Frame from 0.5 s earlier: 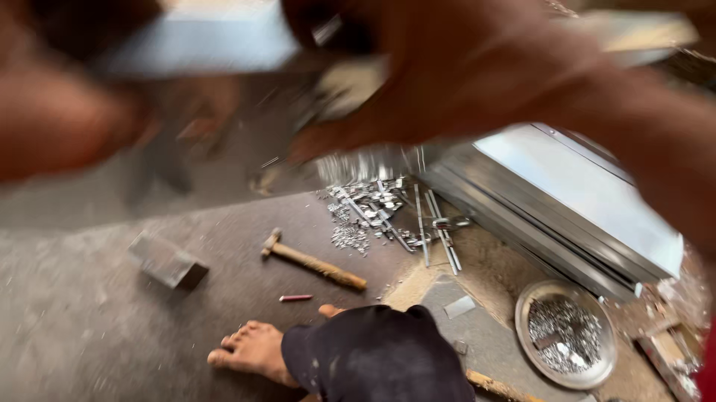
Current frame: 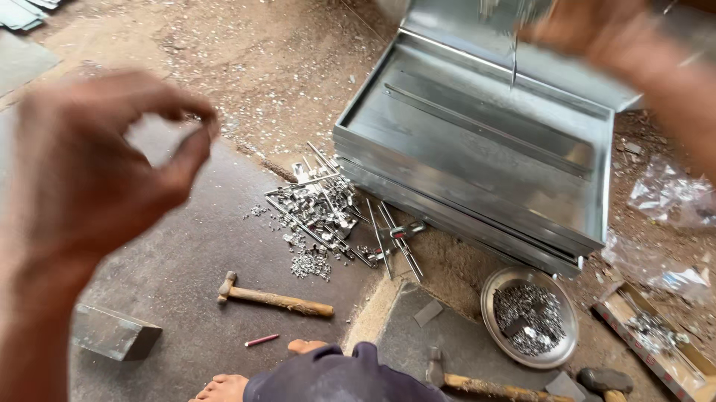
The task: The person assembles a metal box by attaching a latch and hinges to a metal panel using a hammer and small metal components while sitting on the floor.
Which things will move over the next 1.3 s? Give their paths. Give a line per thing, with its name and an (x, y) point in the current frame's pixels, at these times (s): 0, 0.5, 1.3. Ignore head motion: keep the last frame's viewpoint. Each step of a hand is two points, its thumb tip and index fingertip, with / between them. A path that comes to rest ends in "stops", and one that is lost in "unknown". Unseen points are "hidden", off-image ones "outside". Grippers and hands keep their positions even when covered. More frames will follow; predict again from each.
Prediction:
galvanized metal box with hinged lid: (487, 123) (481, 136) (401, 153)
left hand: (205, 123)/(206, 117) (214, 254)/(219, 239) outside
right hand: (457, 68)/(470, 27) (455, 166)/(470, 161) (233, 378)/(221, 367)

